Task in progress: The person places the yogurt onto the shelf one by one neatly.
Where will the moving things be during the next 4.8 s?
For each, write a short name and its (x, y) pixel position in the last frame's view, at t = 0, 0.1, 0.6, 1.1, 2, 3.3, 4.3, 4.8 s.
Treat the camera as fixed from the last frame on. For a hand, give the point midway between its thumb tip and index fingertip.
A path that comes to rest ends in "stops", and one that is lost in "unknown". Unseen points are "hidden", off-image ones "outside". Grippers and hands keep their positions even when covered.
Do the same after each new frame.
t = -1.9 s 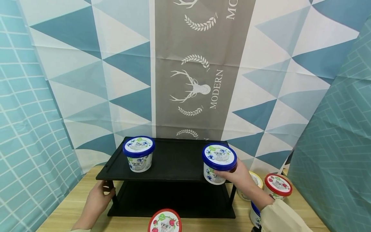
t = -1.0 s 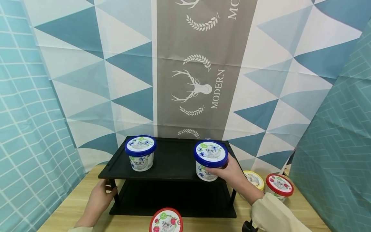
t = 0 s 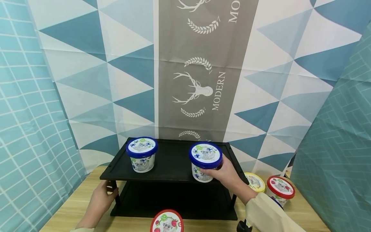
blue-lidded yogurt cup: (205, 162) (204, 162) (200, 160) (196, 160) (188, 158) hidden (175, 157) (173, 156)
right hand: (203, 161) (201, 161) (196, 159) (193, 158) (184, 155) unknown

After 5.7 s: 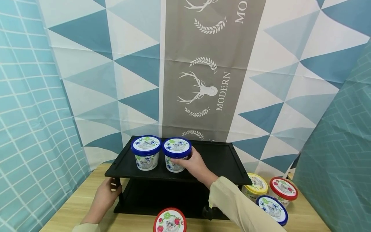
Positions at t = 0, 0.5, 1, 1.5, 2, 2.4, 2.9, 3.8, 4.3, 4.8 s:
right hand: (174, 152) (174, 154) (185, 154) (196, 159) (204, 165) (210, 170) (215, 180) (212, 205) (206, 216) (198, 221)

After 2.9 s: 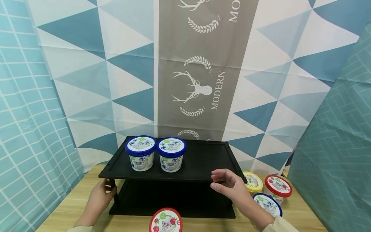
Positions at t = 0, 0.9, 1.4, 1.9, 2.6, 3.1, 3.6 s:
right hand: (210, 179) (208, 204) (202, 216) (194, 221) (184, 225) (181, 223) (176, 224)

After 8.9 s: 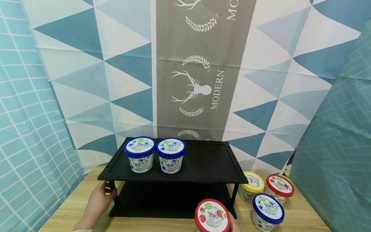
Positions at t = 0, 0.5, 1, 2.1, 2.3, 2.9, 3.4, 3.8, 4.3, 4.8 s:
red-lidded yogurt cup: hidden hidden (226, 216) (238, 204) (239, 200) (245, 192) (244, 184) (244, 177) (244, 171) (241, 165)

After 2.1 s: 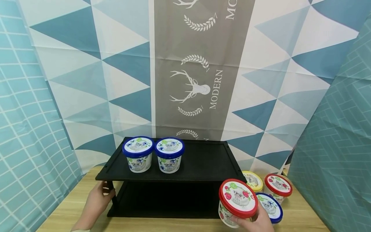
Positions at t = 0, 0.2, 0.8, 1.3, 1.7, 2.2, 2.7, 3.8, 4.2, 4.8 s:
red-lidded yogurt cup: (237, 204) (238, 200) (244, 192) (242, 183) (242, 177) (243, 171) (240, 165) (234, 160) (230, 159) (223, 159)
right hand: (236, 206) (237, 203) (243, 194) (244, 184) (244, 177) (243, 170) (240, 163) (236, 157) (231, 157) (224, 156)

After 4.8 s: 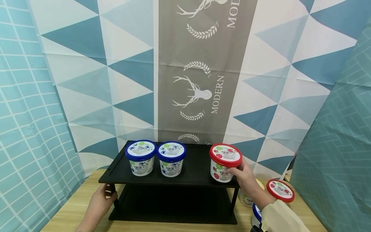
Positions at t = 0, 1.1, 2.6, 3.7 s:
red-lidded yogurt cup: (224, 163) (213, 161) (202, 160) (202, 161)
right hand: (225, 160) (213, 158) (201, 159) (235, 163)

